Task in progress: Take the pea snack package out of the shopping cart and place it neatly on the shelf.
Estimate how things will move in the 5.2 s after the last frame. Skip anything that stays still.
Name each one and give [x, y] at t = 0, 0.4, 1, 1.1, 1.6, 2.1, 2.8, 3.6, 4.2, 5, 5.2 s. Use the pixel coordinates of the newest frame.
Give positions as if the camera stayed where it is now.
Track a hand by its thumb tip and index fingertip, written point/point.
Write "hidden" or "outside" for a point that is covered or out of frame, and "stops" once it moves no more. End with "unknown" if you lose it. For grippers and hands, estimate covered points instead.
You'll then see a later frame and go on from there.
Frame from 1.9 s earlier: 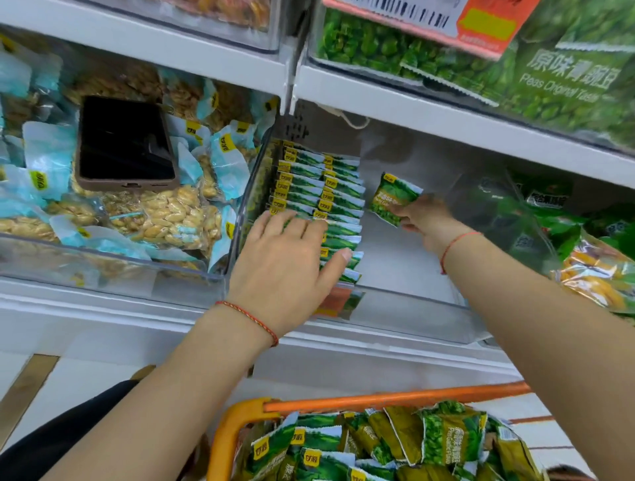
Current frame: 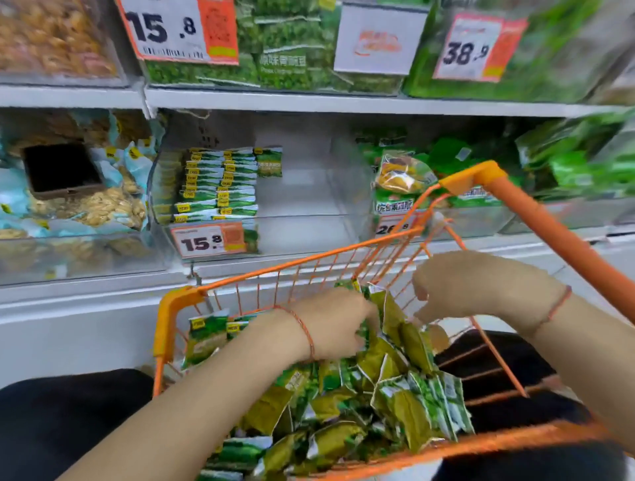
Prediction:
bunch of green pea snack packets: hidden hidden [339, 340] [316, 327] [320, 245] [315, 253] [329, 288] [346, 248] [339, 255] [318, 248] [319, 241]
left hand: [364, 335]/[375, 326] [425, 420]/[374, 390] [330, 341]/[313, 299] [306, 330]/[290, 284] [280, 267]/[295, 247] [258, 272]/[281, 251] [269, 260]/[295, 260] [352, 271]/[334, 214] [342, 274]/[323, 219] [324, 264]/[324, 233] [326, 260]/[329, 231]
right hand: [409, 322]/[425, 310] [414, 402]/[430, 368] [361, 336]/[368, 338] [347, 315]/[353, 315] [367, 222]/[366, 227] [338, 244]/[341, 224] [335, 289]/[316, 277] [346, 250]/[336, 240] [347, 252]/[336, 227] [314, 241]/[317, 233] [310, 246]/[309, 239]

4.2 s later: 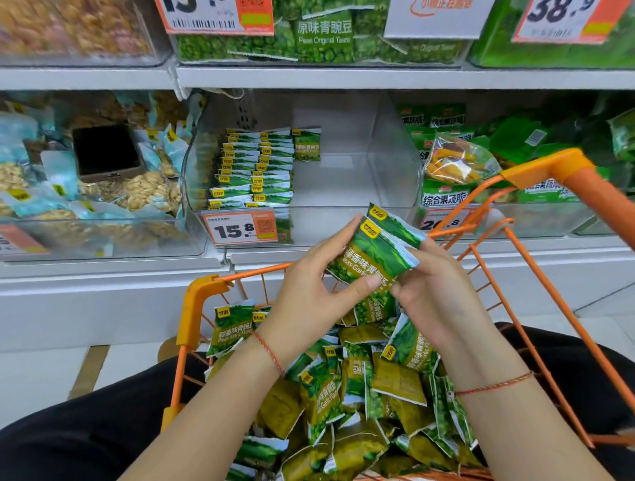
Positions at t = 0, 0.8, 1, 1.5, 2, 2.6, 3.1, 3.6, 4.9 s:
bunch of green pea snack packets: [375, 254] [352, 245] [354, 238] [325, 151] [311, 152] [310, 154] [311, 153] [308, 153] [305, 159]
left hand: [378, 276]/[359, 213] [357, 264]/[360, 229] [360, 259]/[365, 227] [261, 187]/[237, 143] [240, 179]/[227, 156] [231, 178]/[232, 171] [231, 180]/[234, 178] [230, 181]/[234, 179] [275, 234]/[291, 230]
right hand: [385, 251]/[374, 221] [347, 241]/[351, 227] [342, 244]/[343, 234] [305, 148]/[315, 145] [291, 150]/[309, 149] [309, 160]/[312, 152] [309, 167]/[319, 151] [314, 163]/[303, 138] [321, 159]/[333, 175]

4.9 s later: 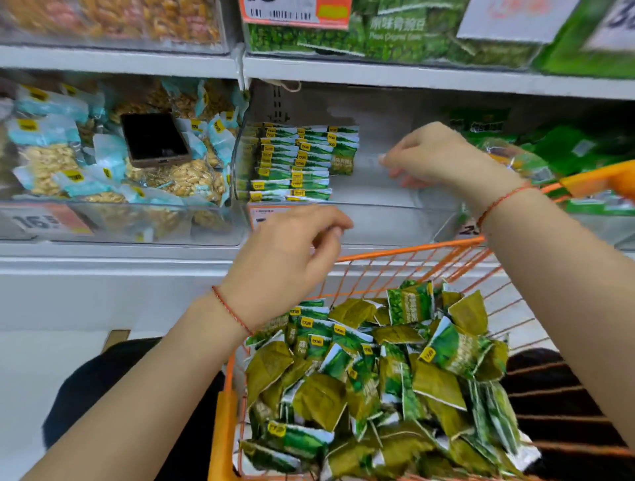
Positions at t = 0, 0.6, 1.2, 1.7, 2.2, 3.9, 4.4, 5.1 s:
bunch of green pea snack packets: hidden hidden [375, 389] [396, 311] [409, 314] [432, 322] [430, 324] [419, 289]
left hand: [338, 228]/[350, 226] [346, 385]/[389, 395] [370, 356]/[368, 295] [373, 303]/[333, 260] [406, 304]/[369, 263] [368, 406]/[375, 384] [366, 341]/[356, 326] [412, 282]/[424, 296]
right hand: [376, 156]/[384, 173] [426, 459]/[382, 424] [399, 419]/[402, 423] [448, 307]/[445, 313] [455, 283]/[417, 283] [430, 320]/[429, 312] [431, 318]/[430, 307] [433, 290]/[428, 271]

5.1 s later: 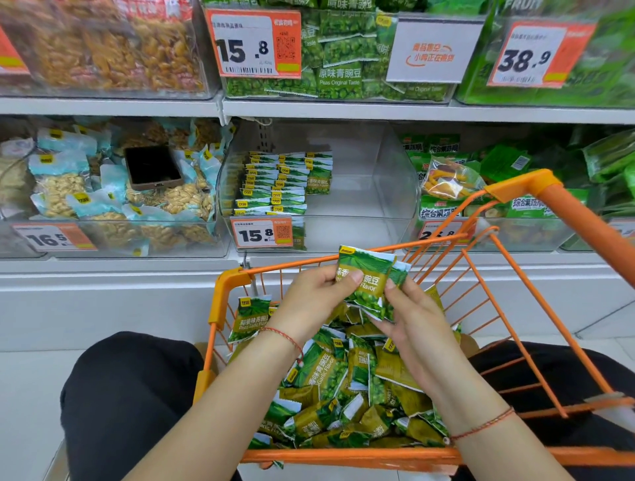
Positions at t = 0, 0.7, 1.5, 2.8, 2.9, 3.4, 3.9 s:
bunch of green pea snack packets: [369, 280] [327, 200] [329, 190] [326, 188] stops
left hand: [360, 272]/[370, 283] [309, 192]/[311, 218] [278, 193]/[271, 190] [279, 196]/[270, 194] [279, 196]/[270, 195] [277, 198]/[270, 201] [276, 200]/[272, 204]
right hand: [379, 279]/[382, 268] [307, 202]/[318, 193] [320, 192]/[327, 180] [307, 195]/[325, 193] [305, 196]/[321, 194] [326, 210]/[329, 199] [335, 201]/[329, 198]

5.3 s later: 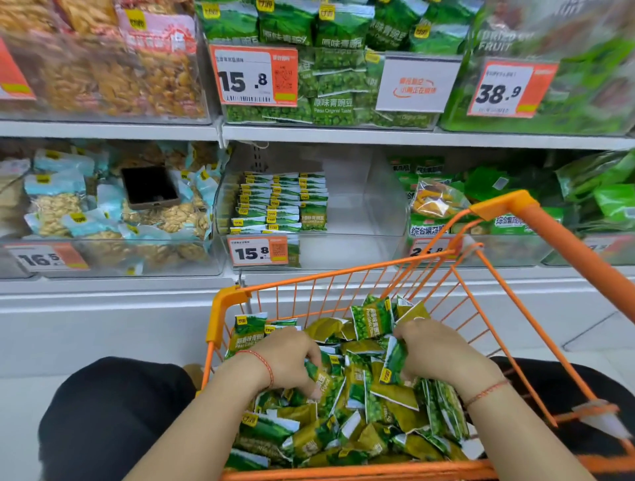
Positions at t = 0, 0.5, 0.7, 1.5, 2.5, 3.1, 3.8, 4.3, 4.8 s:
bunch of green pea snack packets: hidden [343, 312] [340, 308] [351, 315] [348, 292] [356, 285] [342, 210] [319, 224] [317, 223]
left hand: [324, 390]/[321, 361] [332, 311]/[322, 291] [331, 309]/[327, 296] [326, 298]/[321, 298] [332, 290]/[333, 284] [351, 283]/[351, 272] [275, 221]/[276, 217] [276, 222]/[273, 219] [281, 229]/[276, 227]
right hand: [403, 372]/[393, 332] [356, 307]/[378, 285] [352, 307]/[373, 290] [343, 318]/[341, 304] [368, 291]/[353, 285] [356, 292]/[357, 271] [333, 210]/[338, 207] [307, 225]/[319, 225] [309, 231]/[321, 222]

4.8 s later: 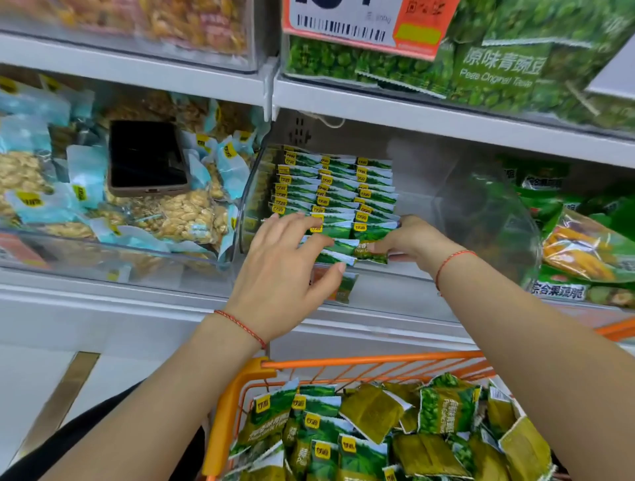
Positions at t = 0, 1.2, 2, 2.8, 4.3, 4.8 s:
bunch of green pea snack packets: [374, 236] [374, 238] [384, 261] stops
bunch of green pea snack packets: hidden hidden hidden outside [440, 429] [483, 421]
left hand: [338, 262]/[326, 249] [337, 263]/[323, 258] outside/[297, 470] outside/[480, 425] [457, 455]/[413, 339] outside
right hand: [364, 248]/[378, 234] [366, 253]/[376, 241] [377, 459]/[370, 422] outside/[420, 427] [450, 442]/[453, 354] [487, 409]/[480, 397]

